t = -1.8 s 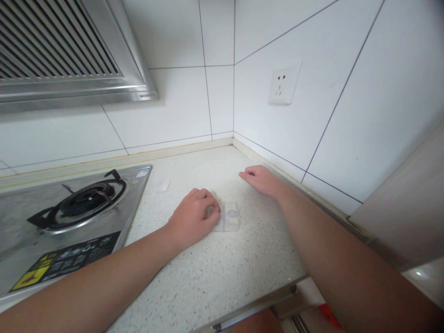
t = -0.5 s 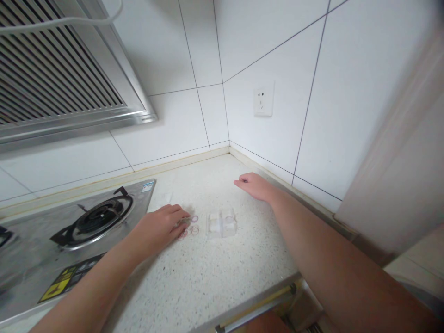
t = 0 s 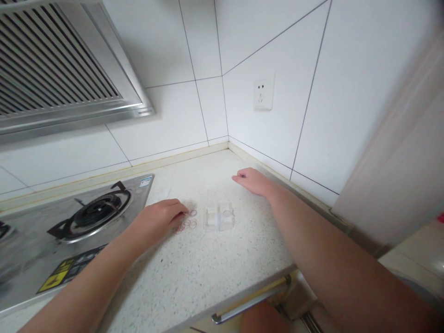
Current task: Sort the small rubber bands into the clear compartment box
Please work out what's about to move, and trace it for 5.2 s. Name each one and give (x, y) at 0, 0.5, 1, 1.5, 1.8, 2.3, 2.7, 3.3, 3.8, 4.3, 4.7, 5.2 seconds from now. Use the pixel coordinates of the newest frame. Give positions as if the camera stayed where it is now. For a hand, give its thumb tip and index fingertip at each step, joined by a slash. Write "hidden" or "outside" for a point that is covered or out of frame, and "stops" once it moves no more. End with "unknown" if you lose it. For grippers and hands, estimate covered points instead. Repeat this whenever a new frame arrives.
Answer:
yellow rubber band: hidden hidden hidden hidden (194, 211) (210, 223) (210, 228) (210, 226) (212, 227) (212, 229) (208, 229) (206, 229)
left hand: (183, 214)/(188, 217) (183, 210)/(188, 210) (182, 209)/(188, 208) (183, 208)/(187, 205) (193, 212)/(194, 211) (209, 221)/(208, 223) (209, 227)/(209, 227) (209, 226)/(209, 226) (209, 228)/(210, 228) (210, 228)/(210, 230) (208, 227)/(210, 229) (207, 225)/(210, 229)

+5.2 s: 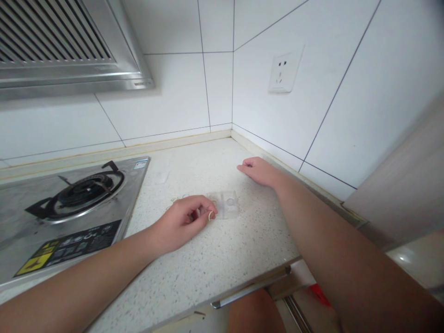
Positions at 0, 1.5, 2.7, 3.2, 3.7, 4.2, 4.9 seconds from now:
yellow rubber band: (210, 216) (215, 210) (230, 199) (229, 201) stops
left hand: (212, 213)/(214, 216) (213, 209)/(216, 211) (202, 194)/(207, 201) (195, 189)/(200, 198) (188, 196)/(192, 193) (180, 195)/(184, 196) (187, 201)/(193, 202)
right hand: (237, 167)/(250, 173) (230, 155)/(239, 164) (233, 198)/(234, 201) (231, 204)/(232, 207) (236, 201)/(236, 208) stops

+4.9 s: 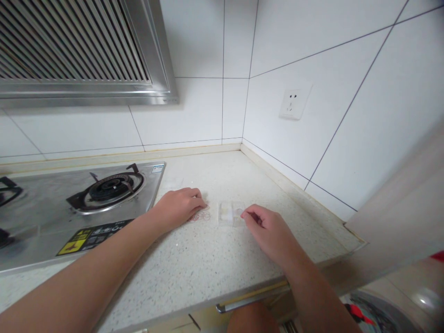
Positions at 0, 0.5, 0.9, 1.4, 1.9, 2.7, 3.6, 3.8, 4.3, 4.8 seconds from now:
yellow rubber band: (239, 214) (239, 213) (237, 218) hidden hidden hidden (228, 204) (227, 205) (227, 209) (227, 209)
right hand: (245, 214)/(244, 221) (245, 214)/(243, 219) (240, 215)/(242, 220) (244, 213)/(244, 209) (245, 211)/(243, 207) (248, 210)/(246, 207) (233, 205)/(232, 205) (232, 202)/(232, 204) (268, 186)/(265, 188) (264, 187)/(261, 192)

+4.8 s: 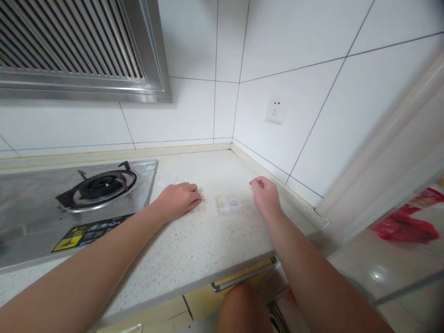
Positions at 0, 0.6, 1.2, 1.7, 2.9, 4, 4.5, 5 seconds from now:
purple rubber band: hidden hidden (203, 200) (211, 204) (226, 216) (226, 216) (226, 216) (244, 186)
left hand: (199, 199)/(198, 201) (198, 195)/(197, 197) (202, 199)/(201, 200) (211, 204)/(209, 205) (226, 213)/(222, 220) (226, 215)/(222, 220) (226, 215)/(221, 219) (221, 206)/(220, 212)
right hand: (253, 182)/(251, 186) (249, 185)/(247, 189) (245, 188)/(245, 193) (245, 188)/(244, 193) (229, 214)/(227, 221) (230, 215)/(231, 221) (230, 215)/(231, 219) (244, 188)/(246, 193)

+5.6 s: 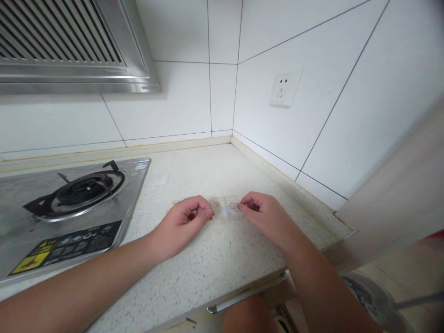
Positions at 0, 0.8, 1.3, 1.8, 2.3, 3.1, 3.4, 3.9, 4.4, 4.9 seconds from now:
clear plastic compartment box: (225, 207) (230, 215) stops
yellow rubber band: (216, 203) (223, 210) stops
purple rubber band: (237, 206) (240, 210) (239, 212) (237, 216) (237, 216) (237, 216) (237, 216) hidden hidden hidden
yellow rubber band: hidden hidden hidden hidden hidden (188, 205) (205, 203) (226, 230) stops
left hand: (212, 211)/(210, 219) (213, 229)/(215, 233) (212, 231)/(215, 234) (205, 213)/(209, 210) (190, 197)/(188, 201) (189, 205)/(185, 208) (204, 201)/(200, 206) (225, 235)/(220, 239) (223, 226)/(217, 231) (227, 237)/(221, 241)
right hand: (238, 205)/(241, 210) (241, 203)/(241, 207) (241, 204)/(240, 208) (243, 201)/(242, 207) (242, 202)/(242, 209) (242, 203)/(241, 209) (241, 203)/(240, 208) (232, 227)/(226, 226) (229, 237)/(228, 242) (232, 235)/(231, 239)

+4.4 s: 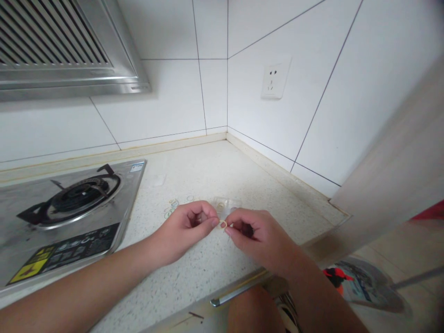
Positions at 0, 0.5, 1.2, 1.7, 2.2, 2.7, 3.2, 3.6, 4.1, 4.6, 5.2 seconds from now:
yellow rubber band: (223, 225) (225, 225) (224, 225) (224, 225) (224, 225) (223, 225) (223, 227) (222, 226) (222, 224) (229, 193) (220, 199)
left hand: (220, 220)/(215, 226) (224, 230)/(219, 235) (224, 230)/(218, 235) (222, 230)/(218, 234) (223, 232)/(216, 232) (225, 232)/(214, 231) (223, 229)/(213, 232) (223, 228)/(215, 232) (219, 225)/(217, 230) (202, 202)/(204, 205) (200, 199)/(202, 203)
right hand: (226, 231)/(226, 236) (230, 229)/(229, 233) (227, 230)/(228, 231) (228, 227)/(225, 231) (228, 228)/(226, 229) (228, 229)/(227, 231) (225, 234)/(227, 232) (226, 231)/(225, 233) (229, 228)/(225, 230) (231, 199)/(230, 200) (223, 197)/(219, 197)

